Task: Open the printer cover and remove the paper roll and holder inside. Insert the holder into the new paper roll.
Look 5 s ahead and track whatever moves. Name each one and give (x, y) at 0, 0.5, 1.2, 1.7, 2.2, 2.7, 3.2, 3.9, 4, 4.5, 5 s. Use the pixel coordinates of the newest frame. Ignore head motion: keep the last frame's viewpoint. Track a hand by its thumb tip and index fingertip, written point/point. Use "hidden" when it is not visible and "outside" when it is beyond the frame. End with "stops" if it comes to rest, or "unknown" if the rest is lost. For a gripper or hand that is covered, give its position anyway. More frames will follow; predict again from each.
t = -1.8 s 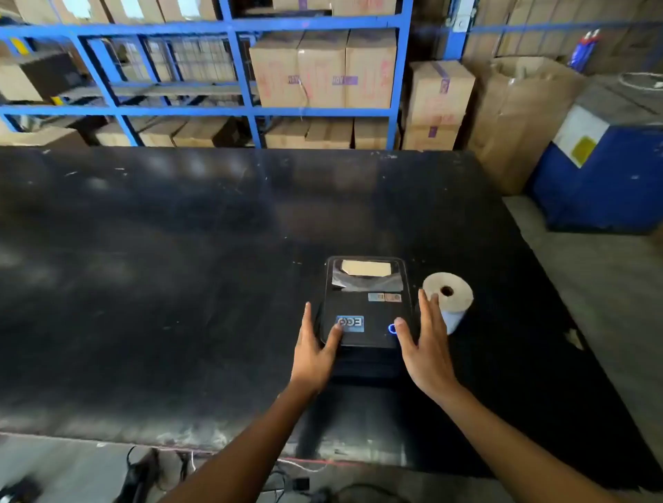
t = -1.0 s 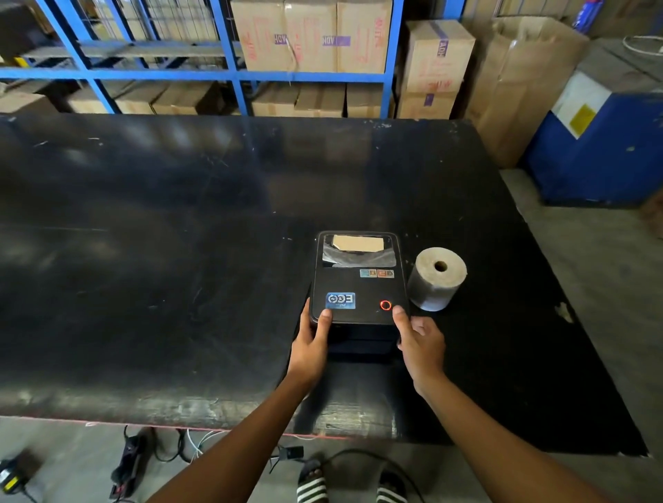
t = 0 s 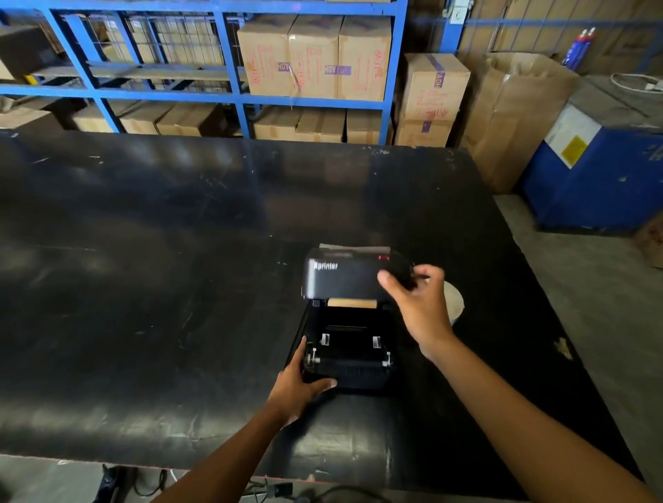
black label printer's hinged cover: (354, 273) (355, 226) stops
empty brown cardboard core: (352, 303) (352, 303) (353, 296) (389, 296) (508, 345) (506, 372) (451, 343) (467, 385) (472, 384) (469, 393) (469, 393)
black roll holder spindle: hidden (352, 299) (353, 296) (388, 296) (505, 345) (506, 372) (498, 364) (523, 381) (522, 376) (494, 343) (519, 410)
flat black holder end plate: hidden hidden hidden (349, 291) (445, 379) hidden hidden hidden hidden hidden (440, 388)
flat black holder end plate: hidden hidden (380, 296) (421, 293) (544, 357) (541, 386) (525, 391) (552, 401) (550, 397) (540, 374) (535, 393)
left hand: (335, 384)/(306, 336) (333, 387)/(305, 338) (317, 315)/(320, 283) (348, 303)/(349, 293) (454, 387)/(438, 365) (451, 380)/(433, 368) (447, 344)/(447, 346) (479, 372)/(453, 361) (492, 376)/(466, 355) (479, 342)/(477, 343) (507, 389)/(494, 373)
right hand: (380, 276)/(407, 268) (405, 224)/(409, 219) (385, 297)/(384, 291) (426, 295)/(418, 290) (543, 358)/(538, 348) (539, 382)/(531, 373) (522, 382)/(517, 374) (550, 400)/(548, 392) (548, 393)/(544, 385) (540, 361)/(528, 356) (527, 397)/(533, 389)

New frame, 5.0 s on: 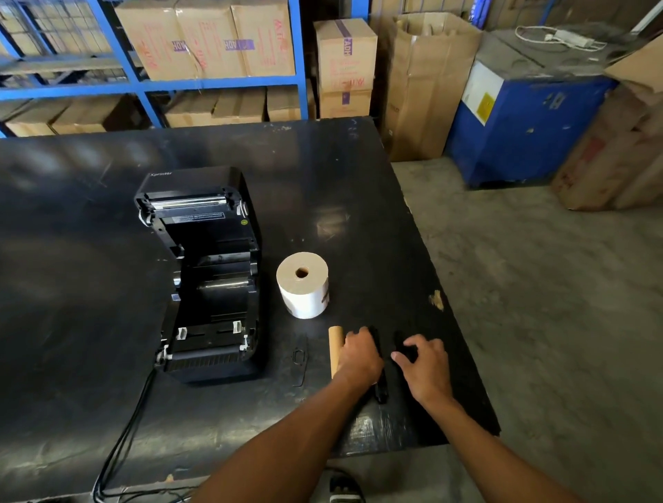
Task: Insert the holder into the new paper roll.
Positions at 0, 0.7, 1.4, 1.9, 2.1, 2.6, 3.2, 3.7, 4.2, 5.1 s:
white paper roll: (304, 284) (301, 274) (305, 287) (268, 303) (254, 303) (228, 300) (227, 310) (220, 317) (217, 338) (223, 336)
black roll holder spindle: (378, 368) (376, 362) (376, 362) (376, 362) (376, 362) (376, 362) (376, 362) (376, 362) (376, 362) (372, 346)
strip of brown tape: hidden hidden (317, 277) (250, 291) (227, 295) (195, 306) (167, 338) (178, 352) (294, 414) (299, 409)
left hand: (374, 349)/(367, 335) (338, 287)/(328, 267) (313, 297)/(294, 251) (231, 269)/(253, 277) (228, 268)/(253, 286) (198, 269)/(217, 274) (199, 281)/(207, 281) (190, 290)/(202, 290) (182, 313)/(204, 309) (187, 312)/(207, 306)
right hand: (394, 353)/(402, 345) (377, 303)/(369, 293) (329, 272)/(322, 263) (274, 266)/(269, 258) (256, 264)/(257, 250) (235, 290)/(227, 277) (223, 313)/(223, 314) (245, 322)/(244, 323) (304, 392)/(308, 389) (369, 353)/(386, 317)

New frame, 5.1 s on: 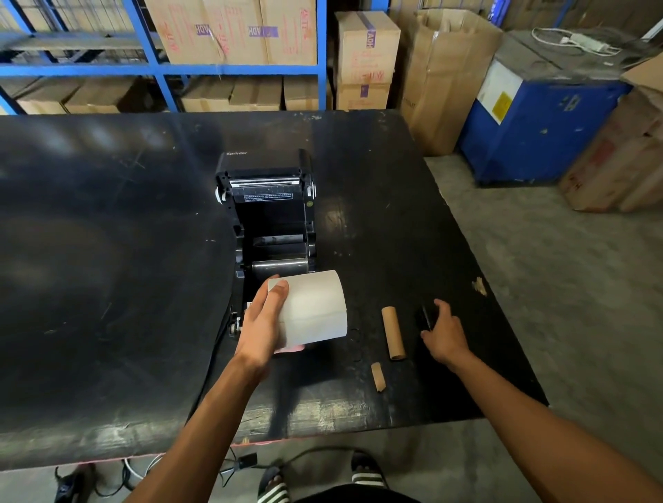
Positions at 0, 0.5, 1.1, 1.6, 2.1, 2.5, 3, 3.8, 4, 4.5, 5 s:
white paper roll: (308, 308) (299, 298) (289, 300) (304, 306) (302, 309) (306, 311) (308, 309) (316, 312) (327, 308) (398, 264) (426, 279)
black roll holder spindle: (426, 327) (362, 262) (350, 264) (340, 290) (336, 291) (339, 294) (340, 291) (361, 272) (367, 267) (380, 256) (407, 268)
flat black holder end plate: hidden hidden hidden hidden hidden (418, 313) (340, 290) hidden hidden hidden hidden
left hand: (284, 283)/(294, 279) (260, 280)/(284, 281) (250, 284)/(274, 285) (268, 287)/(290, 294) (268, 291)/(290, 296) (271, 292)/(293, 299) (273, 289)/(293, 297) (288, 291)/(297, 286) (308, 285)/(299, 273) (336, 282)/(339, 275) (364, 341)/(348, 314)
right hand: (423, 333)/(437, 300) (366, 254)/(391, 242) (360, 254)/(382, 245) (352, 283)/(346, 286) (441, 337)/(471, 320) (420, 310)/(416, 306) (348, 288)/(343, 273) (354, 289)/(337, 293) (360, 283)/(349, 293) (441, 263)/(417, 263) (465, 279)/(442, 277)

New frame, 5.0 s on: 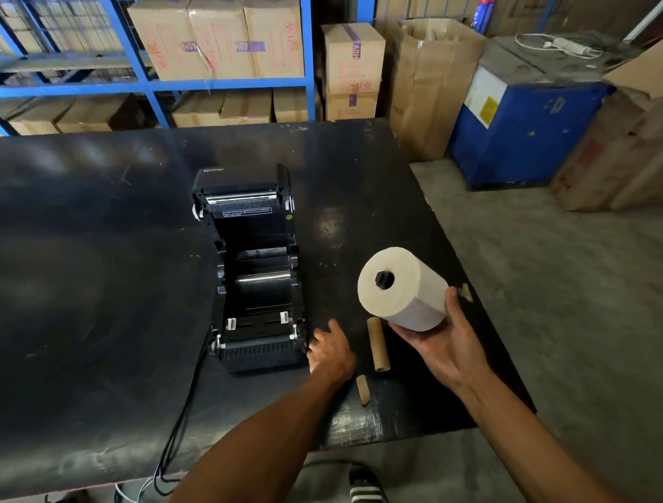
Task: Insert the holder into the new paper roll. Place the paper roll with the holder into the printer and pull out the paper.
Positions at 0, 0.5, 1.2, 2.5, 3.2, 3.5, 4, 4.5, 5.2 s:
white paper roll: (404, 289) (389, 297) (319, 293) (256, 275) (256, 280) stops
left hand: (348, 353)/(332, 326) (359, 298)/(356, 273) (294, 272)/(301, 288) (234, 284)/(222, 263) (235, 285)/(222, 268) (234, 286)/(222, 270) (234, 292)/(225, 304) (238, 301)/(234, 310) (241, 303)/(234, 307)
right hand: (441, 289)/(421, 286) (416, 293)/(397, 295) (342, 272)/(342, 271) (275, 290)/(284, 272) (275, 289)/(284, 272) (274, 287)/(284, 270) (274, 290)/(279, 287) (279, 300)/(278, 302) (281, 300)/(281, 299)

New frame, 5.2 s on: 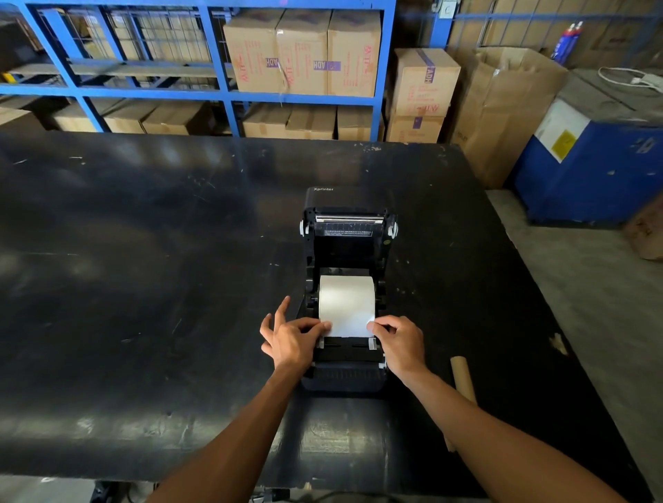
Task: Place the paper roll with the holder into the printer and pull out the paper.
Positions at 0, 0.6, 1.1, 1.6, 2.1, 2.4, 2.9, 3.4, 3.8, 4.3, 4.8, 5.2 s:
left hand: (332, 323)/(326, 326) (332, 324)/(326, 334) (331, 327)/(323, 328) (332, 328)/(322, 333) (334, 332)/(320, 335) (335, 328)/(323, 334) (335, 333)/(323, 335) (331, 355)/(328, 350) (327, 352)/(326, 354) (338, 366)/(333, 352) (328, 394)/(333, 390) (325, 419)/(336, 412)
right hand: (370, 326)/(369, 324) (368, 327)/(367, 330) (367, 333)/(366, 338) (367, 327)/(369, 331) (366, 329)/(371, 337) (366, 331)/(372, 338) (363, 354)/(359, 345) (367, 354)/(362, 346) (367, 353)/(365, 350) (370, 356)/(371, 358) (373, 396)/(370, 397) (369, 429)/(368, 427)

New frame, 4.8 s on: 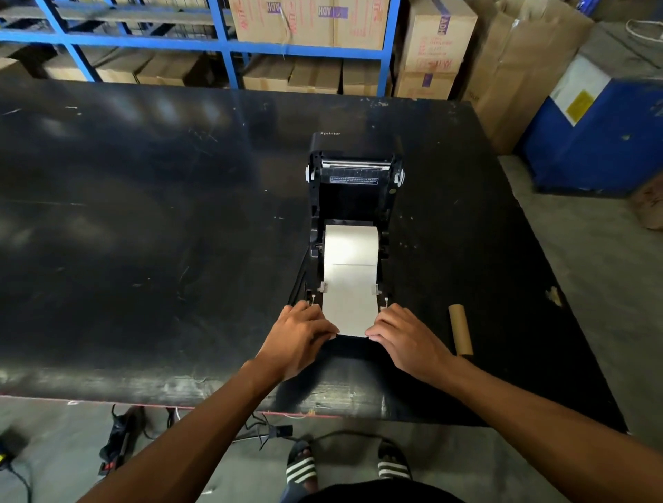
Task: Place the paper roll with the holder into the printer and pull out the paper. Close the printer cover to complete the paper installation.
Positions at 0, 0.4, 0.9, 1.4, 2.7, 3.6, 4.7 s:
black label printer's hinged cover: (355, 172) (355, 172) (355, 172) (353, 172) (353, 254) stops
left hand: (332, 331)/(336, 329) (328, 353)/(338, 348) (311, 297)/(297, 279) (306, 295)/(301, 279) (319, 283)/(316, 279) (314, 291)/(316, 281) (317, 289)/(317, 278)
right hand: (374, 334)/(371, 335) (370, 362)/(368, 362) (370, 359)/(366, 361) (404, 140)/(410, 155) (398, 284)/(397, 266) (394, 289)/(388, 276) (394, 290)/(389, 276)

